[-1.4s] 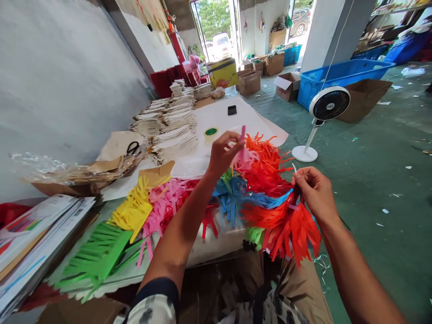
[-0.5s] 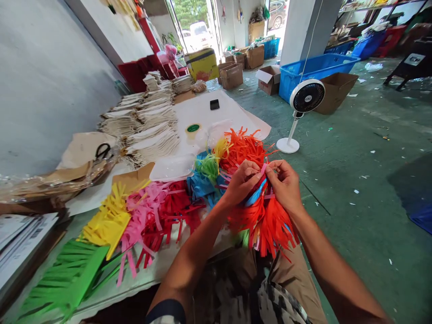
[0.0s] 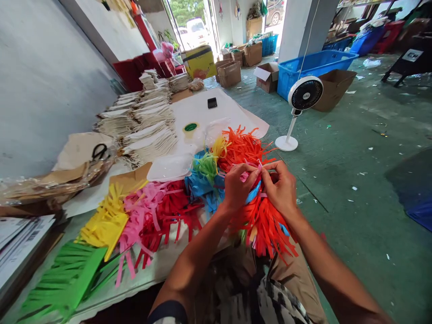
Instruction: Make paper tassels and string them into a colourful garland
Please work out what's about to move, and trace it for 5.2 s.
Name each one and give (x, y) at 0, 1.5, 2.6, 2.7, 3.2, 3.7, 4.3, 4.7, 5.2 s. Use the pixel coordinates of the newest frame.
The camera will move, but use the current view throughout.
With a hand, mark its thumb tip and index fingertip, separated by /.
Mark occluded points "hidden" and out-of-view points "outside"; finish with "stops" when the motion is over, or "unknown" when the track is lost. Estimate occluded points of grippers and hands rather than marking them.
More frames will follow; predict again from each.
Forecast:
pink paper tassel: (252, 175) (252, 180) (244, 181) (244, 181) (245, 179) (245, 180) (244, 182) (246, 194) (244, 193)
yellow paper tassel: (219, 147) (219, 147) (219, 147) (219, 147) (222, 156) (216, 153) (237, 160) (248, 174) (248, 172)
left hand: (257, 171)/(258, 174) (257, 169)/(252, 172) (222, 168)/(228, 170) (219, 168)/(224, 171) (218, 147)/(224, 143) (210, 159)/(211, 162) (238, 151)/(235, 153) (254, 171)/(248, 171) (249, 169)/(245, 172)
right hand: (262, 170)/(263, 171) (262, 176)/(263, 181) (264, 170)/(264, 173) (264, 170)/(264, 174) (261, 171)/(261, 174) (261, 171)/(261, 175) (259, 171)/(258, 174) (253, 178)/(255, 182) (253, 177)/(254, 180)

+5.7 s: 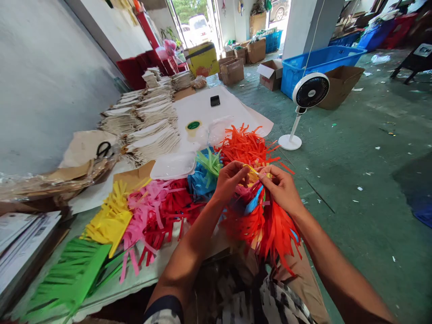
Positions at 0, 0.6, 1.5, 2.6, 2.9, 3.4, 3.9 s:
yellow paper tassel: (252, 175) (258, 173) (259, 172) (254, 176) (254, 175) (255, 173) (266, 165)
light green paper tassel: (210, 163) (210, 163) (210, 163) (210, 163) (211, 163) (238, 172) (250, 178)
left hand: (250, 168)/(246, 171) (257, 175)/(253, 176) (257, 167)/(256, 171) (223, 177)/(227, 179) (223, 187)/(232, 186) (246, 172)/(241, 171) (258, 182)/(253, 178)
right hand: (259, 174)/(259, 180) (261, 176)/(263, 182) (261, 176)/(263, 170) (266, 170)/(265, 174) (265, 171)/(265, 174) (262, 169)/(260, 171) (260, 171)/(257, 169)

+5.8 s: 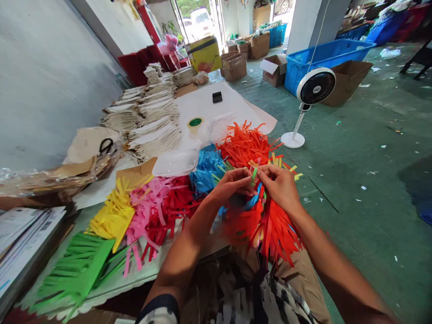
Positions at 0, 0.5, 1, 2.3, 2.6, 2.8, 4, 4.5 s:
yellow paper tassel: (281, 166) (286, 168) (286, 170) hidden (308, 203) (302, 203) hidden hidden
light green paper tassel: (252, 176) (250, 171) (252, 174) (260, 180) (258, 196) (258, 199) hidden hidden
white string: hidden hidden hidden (272, 158) hidden hidden (327, 220) (331, 242)
left hand: (256, 178)/(250, 178) (252, 172)/(248, 173) (255, 175)/(249, 176) (275, 191)/(257, 187) (292, 191)/(278, 185) (291, 197)/(278, 191) unknown
right hand: (259, 171)/(255, 173) (257, 173)/(258, 181) (258, 175)/(256, 181) (270, 163)/(267, 165) (262, 160)/(261, 166) (266, 158)/(265, 164) outside unknown

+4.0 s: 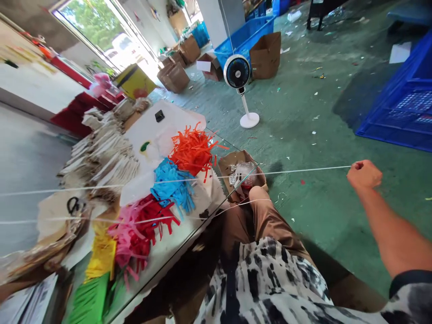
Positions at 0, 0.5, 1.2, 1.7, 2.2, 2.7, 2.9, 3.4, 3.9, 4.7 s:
multicoloured paper tassel garland bundle: hidden hidden outside (94, 222) (102, 173) (169, 196) (176, 200) (177, 211) (184, 219) (177, 219)
white string: (270, 173) (261, 187) (227, 242) (152, 190) (152, 172) (188, 160) (186, 162) (172, 200) (167, 187) (171, 199)

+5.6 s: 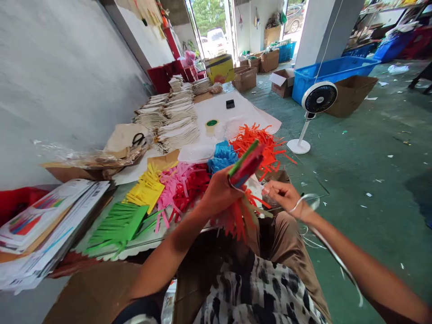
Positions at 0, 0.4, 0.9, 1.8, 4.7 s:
multicoloured paper tassel garland bundle: (235, 187) (225, 181) (241, 183) (271, 185) (219, 190)
white string: (300, 202) (275, 203) (253, 194) (269, 189) (276, 189)
left hand: (242, 188)/(239, 186) (227, 184)/(227, 184) unknown
right hand: (263, 191)/(265, 199) (292, 209)/(291, 212) (266, 197)/(256, 197) (267, 178)/(269, 191) (293, 186)/(290, 199)

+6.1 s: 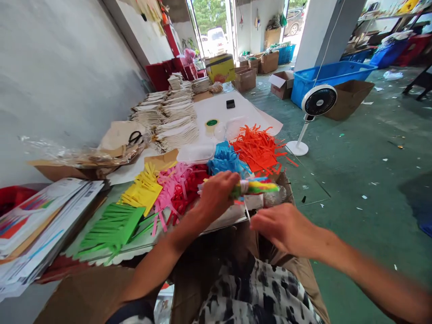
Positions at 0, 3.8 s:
left hand: (234, 191)/(238, 186) (120, 198)/(129, 199)
right hand: (260, 219)/(258, 225) (200, 198)/(194, 183)

